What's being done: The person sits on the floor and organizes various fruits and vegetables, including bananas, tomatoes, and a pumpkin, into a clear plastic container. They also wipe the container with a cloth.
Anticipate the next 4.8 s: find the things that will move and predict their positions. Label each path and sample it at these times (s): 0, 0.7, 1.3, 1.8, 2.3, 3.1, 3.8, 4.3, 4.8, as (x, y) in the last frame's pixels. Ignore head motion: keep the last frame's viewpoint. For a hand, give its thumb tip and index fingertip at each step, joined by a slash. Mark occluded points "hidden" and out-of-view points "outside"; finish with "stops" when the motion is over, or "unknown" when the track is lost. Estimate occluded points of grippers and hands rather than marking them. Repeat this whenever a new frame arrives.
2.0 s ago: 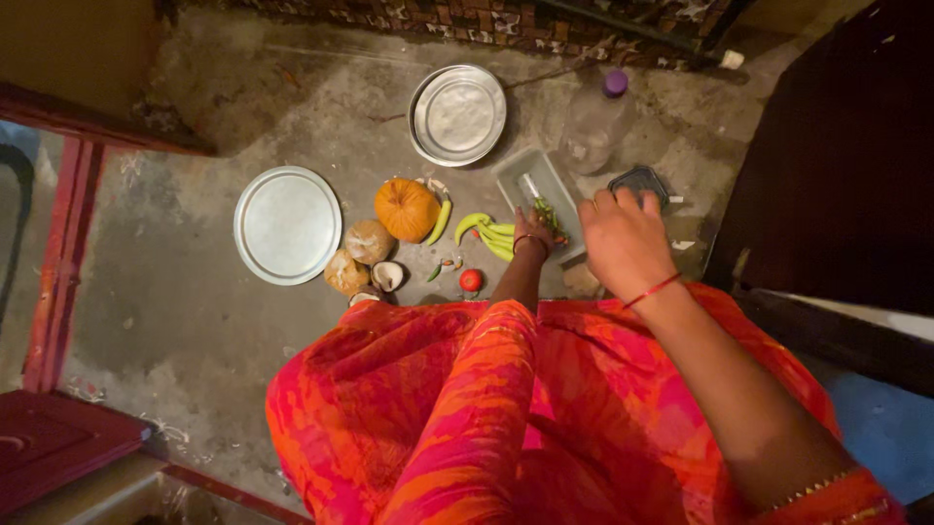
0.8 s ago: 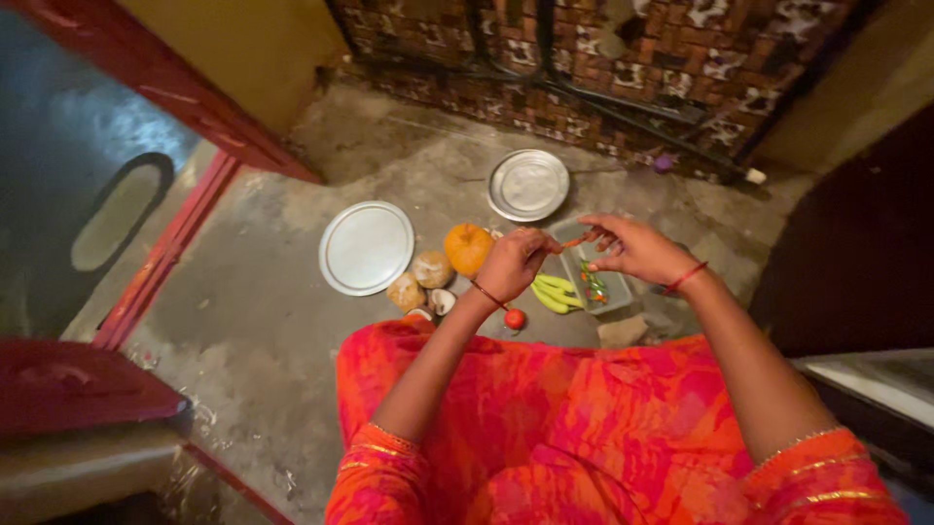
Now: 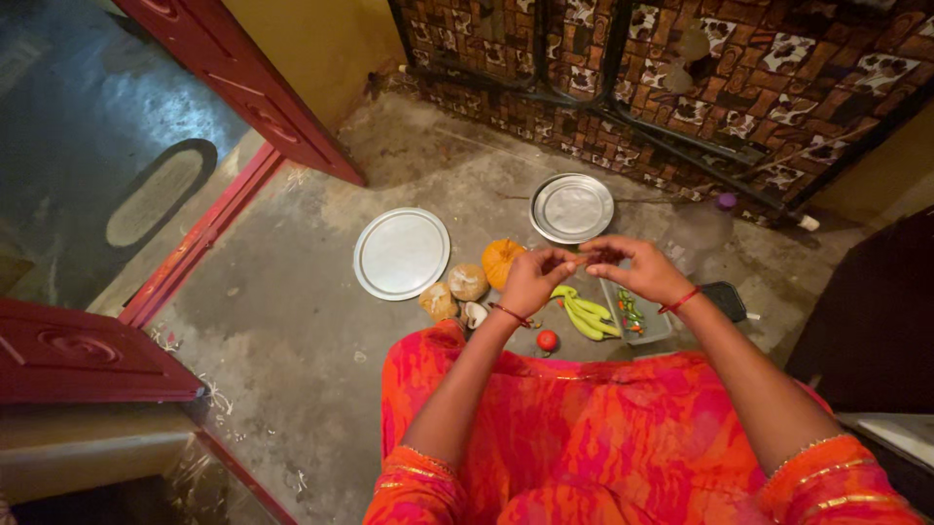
small red chili: (579, 258) (599, 238) (555, 303) stops
left hand: (573, 267)/(572, 261) (554, 254)/(553, 244) (550, 247)/(548, 240) (552, 248)/(550, 241) (553, 248)/(552, 243) (558, 244)/(557, 239) (552, 249)/(551, 245) (550, 268)/(544, 269) (531, 307)/(526, 309)
right hand: (594, 272)/(586, 252) (609, 248)/(614, 245) (605, 221)/(616, 197) (593, 229)/(610, 244) (606, 257)/(614, 254) (639, 257)/(622, 245) (665, 252)/(649, 234) (617, 300)/(611, 277) (624, 273)/(623, 253)

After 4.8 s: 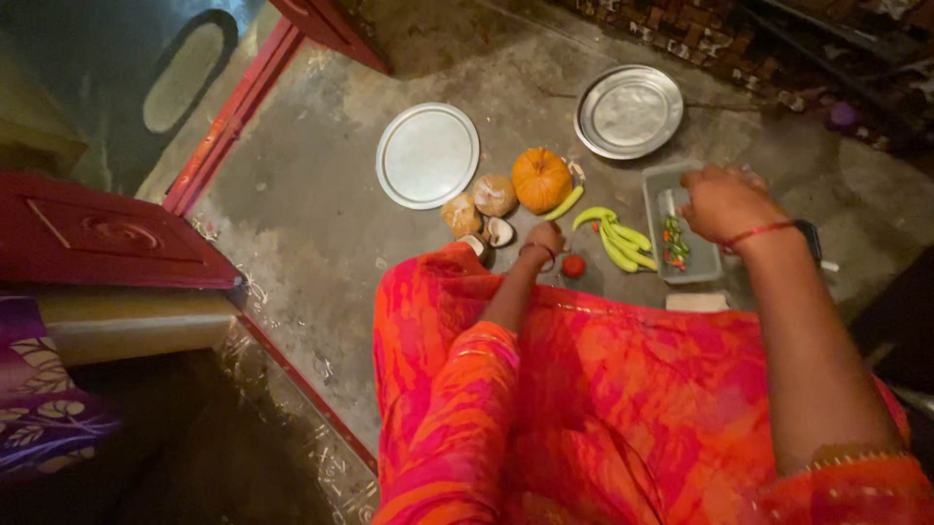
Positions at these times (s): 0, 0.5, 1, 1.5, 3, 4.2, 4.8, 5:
small dark green chili: (547, 243) (547, 243) (547, 243) (547, 243) (538, 227) (611, 220) (658, 226) (662, 231)
left hand: (566, 232)/(560, 233) (561, 241)/(565, 239) (552, 251)/(550, 247) (560, 269)/(561, 275) (552, 233)/(556, 231) (614, 213)/(617, 213) (662, 219)/(670, 222) (676, 225)/(676, 223)
right hand: (681, 214)/(686, 187) (691, 210)/(696, 186) (696, 208)/(703, 181) (707, 216)/(717, 191) (698, 219)/(708, 190) (701, 209)/(718, 184) (711, 212)/(726, 187) (713, 212)/(728, 189)

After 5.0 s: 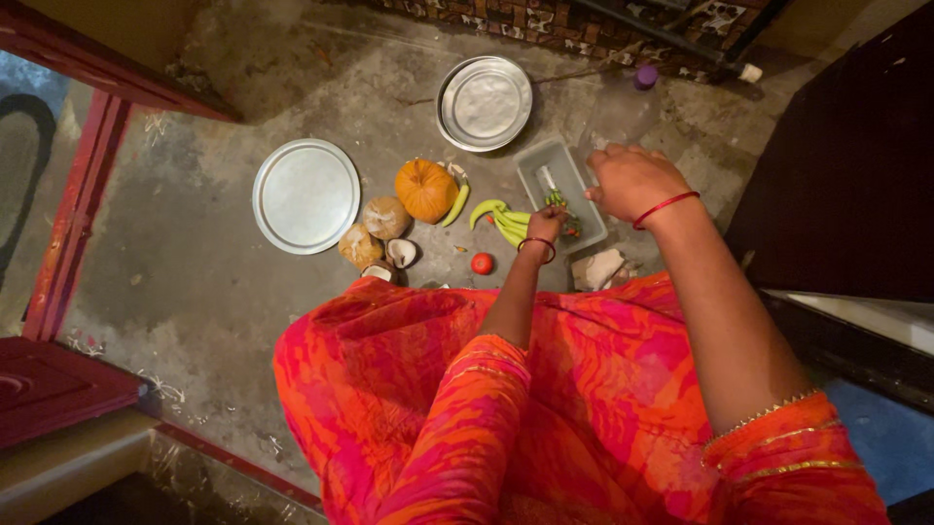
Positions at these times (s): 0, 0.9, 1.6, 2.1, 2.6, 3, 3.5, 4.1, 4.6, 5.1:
small red chili: (490, 220) (490, 220) (490, 220) (514, 217) (539, 215) hidden hidden hidden hidden hidden
left hand: (574, 203)/(573, 201) (468, 246)/(468, 241) (485, 220)/(488, 215) (484, 220)/(486, 223) (539, 213)/(538, 199) (488, 223)/(487, 217) (488, 233)/(490, 226) (541, 208)/(547, 197) (411, 206)/(418, 196) (378, 206)/(378, 203)
right hand: (590, 197)/(597, 170) (601, 204)/(600, 176) (600, 205)/(602, 176) (606, 210)/(612, 184) (605, 202)/(609, 174) (609, 202)/(614, 177) (610, 199)/(615, 174) (607, 195)/(612, 166) (619, 193)/(625, 164) (621, 201)/(620, 170)

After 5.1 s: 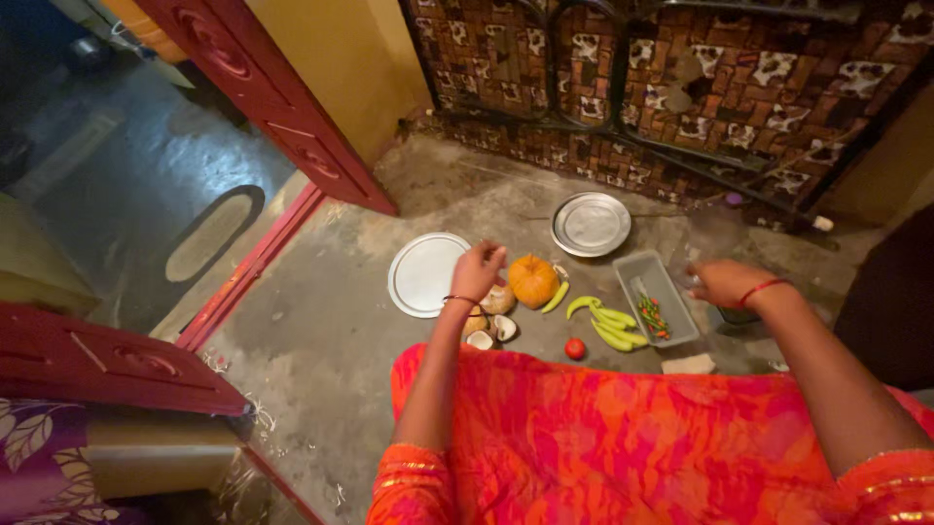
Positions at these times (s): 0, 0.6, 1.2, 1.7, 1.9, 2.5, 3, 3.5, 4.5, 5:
left hand: (504, 255)/(502, 257) (516, 234)/(507, 236) (515, 235)/(508, 233) (525, 233)/(520, 234) (527, 230)/(521, 231) (519, 236)/(513, 239) (527, 235)/(522, 237) (547, 233)/(542, 235) (595, 234)/(584, 228) (563, 223)/(563, 216)
right hand: (692, 298)/(691, 277) (678, 293)/(686, 291) (667, 282)/(677, 280) (659, 267)/(669, 263) (671, 253)/(690, 255) (782, 215)/(788, 224) (792, 207)/(807, 200) (695, 214)/(698, 200) (603, 244)/(598, 208) (551, 267)/(544, 234)

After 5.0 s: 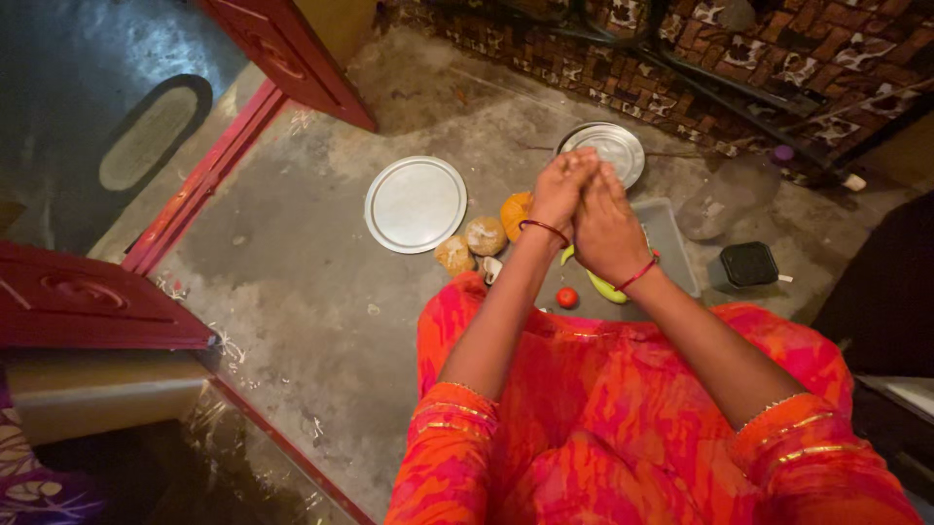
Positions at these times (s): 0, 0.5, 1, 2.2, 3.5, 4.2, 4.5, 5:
long pale green pepper: (622, 287) (622, 287) (622, 287) (610, 266) (642, 219) stops
long pale green pepper: (609, 292) (609, 292) (609, 292) (609, 292) (609, 292) (584, 276) (623, 235) (636, 220)
left hand: (590, 163)/(589, 153) (553, 142)/(554, 139) (546, 139)/(544, 135) (548, 142)/(546, 141) (556, 144)/(554, 145) stops
right hand: (576, 220)/(573, 179) (601, 215)/(616, 214) (620, 247)/(613, 240) (608, 268)/(609, 268) (640, 240)/(661, 226) (594, 287)/(598, 282) (624, 261)/(635, 247) (645, 242)/(659, 227)

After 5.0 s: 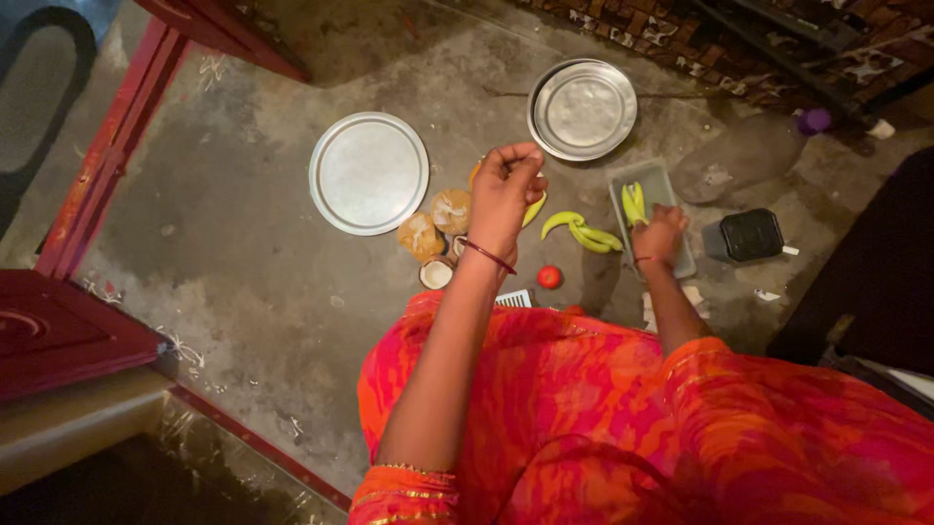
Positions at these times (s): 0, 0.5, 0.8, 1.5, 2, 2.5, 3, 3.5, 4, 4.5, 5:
hooked pale green pepper: (590, 242) (578, 241) (582, 220) (629, 210) stops
long pale green pepper: (603, 238) (603, 238) (603, 238) (603, 238) (585, 234) (599, 237) (664, 243) (639, 207) stops
curved pale green pepper: (560, 219) (560, 219) (560, 219) (560, 219) (560, 219) (560, 219) (560, 219) (560, 219) (560, 219) (569, 226) (576, 234)
left hand: (537, 156)/(533, 151) (531, 162)/(527, 156) (536, 158)/(533, 152) (556, 160)/(552, 152) (542, 163)/(537, 156) (551, 157)/(547, 151) (559, 158)/(554, 149) (552, 156)/(544, 148) (543, 164)/(536, 157) (554, 169)/(550, 163) (562, 168)/(559, 163)
right hand: (639, 219)/(656, 202) (589, 245)/(592, 241) (583, 239)/(589, 231) (639, 220)/(654, 205) (599, 242)/(605, 226) (604, 246)/(614, 242) (665, 248)/(677, 245) (639, 216)/(648, 206) (580, 244)/(583, 236) (576, 266)/(574, 258) (573, 259)/(574, 251)

